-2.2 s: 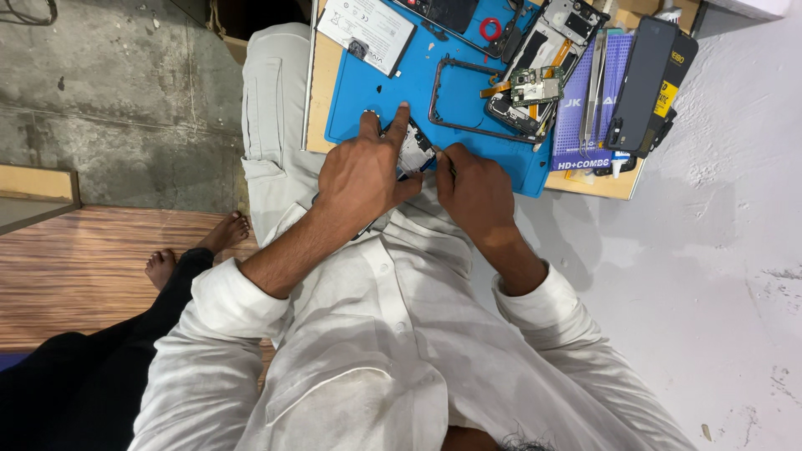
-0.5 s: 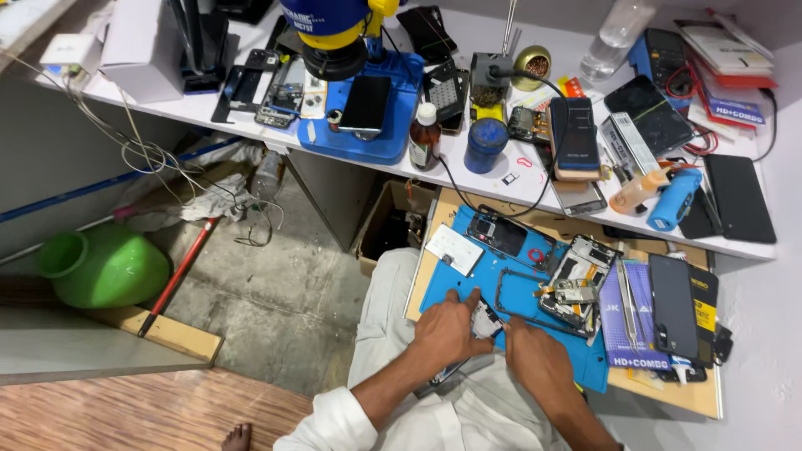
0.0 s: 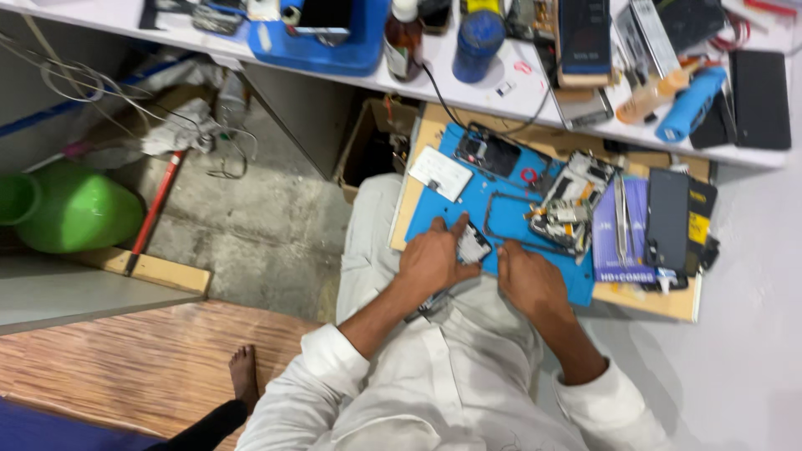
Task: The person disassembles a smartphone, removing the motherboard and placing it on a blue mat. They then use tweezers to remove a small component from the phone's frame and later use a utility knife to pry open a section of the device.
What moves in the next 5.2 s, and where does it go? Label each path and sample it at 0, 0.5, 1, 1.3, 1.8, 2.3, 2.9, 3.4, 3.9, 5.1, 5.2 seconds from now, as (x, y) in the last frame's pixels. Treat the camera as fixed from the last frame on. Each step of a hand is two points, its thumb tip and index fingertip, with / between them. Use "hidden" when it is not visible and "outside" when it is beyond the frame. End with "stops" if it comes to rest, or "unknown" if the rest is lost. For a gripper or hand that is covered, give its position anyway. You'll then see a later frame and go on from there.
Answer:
opened smartphone with silver plate: (462, 256) (424, 164) (425, 161) (424, 159) (422, 159) stops
yellow and black utility knife: (500, 251) (460, 155) (458, 153) (459, 153) (455, 149) (454, 153) (453, 153) (451, 153) stops
left hand: (478, 273)/(463, 213) (441, 183)/(418, 112) (440, 181)/(419, 110) (438, 180)/(418, 110) (436, 180)/(416, 108) (435, 183)/(415, 109) stops
right hand: (501, 254)/(508, 253) (463, 158)/(470, 159) (464, 158)/(469, 157) (461, 156)/(469, 160) (457, 149)/(465, 160) (456, 155)/(462, 163) (455, 157)/(461, 164) (452, 160)/(459, 162) (451, 152)/(457, 156) stops

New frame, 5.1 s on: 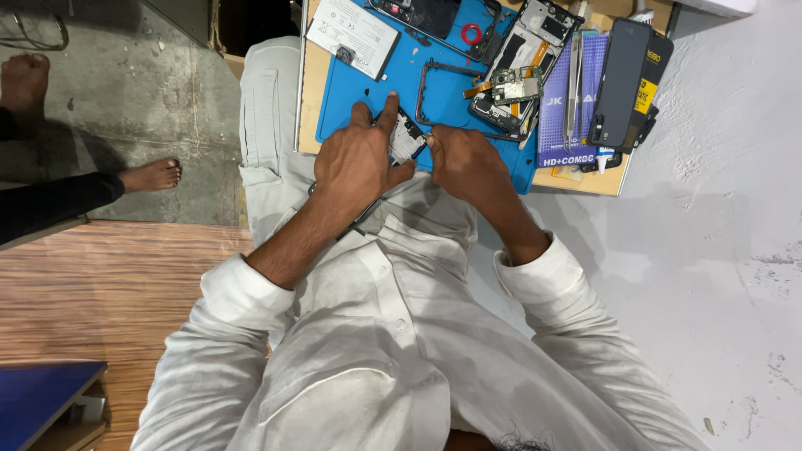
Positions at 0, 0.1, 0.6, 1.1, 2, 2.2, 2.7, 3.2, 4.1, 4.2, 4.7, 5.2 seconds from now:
opened smartphone with silver plate: (396, 150) (397, 148) (396, 148) (394, 151) (393, 150) (395, 148) (395, 148) (396, 149) (362, 146) (361, 145) (354, 133) (354, 129)
left hand: (411, 169)/(388, 93) (411, 172)/(387, 95) (410, 173)/(387, 93) (409, 175)/(388, 96) (408, 177)/(386, 93) (408, 176)/(387, 94) (408, 174)/(387, 92) (409, 175)/(391, 93) (396, 174)/(392, 89) stops
right hand: (429, 138)/(437, 151) (429, 138)/(437, 149) (430, 145)/(437, 151) (429, 149)/(435, 152) (428, 144)/(436, 150) (428, 142)/(436, 149) (424, 137)/(434, 146) (427, 140)/(437, 146) (423, 141)/(433, 145) (421, 142)/(433, 146) (418, 143)/(429, 143) (419, 143)/(422, 138)

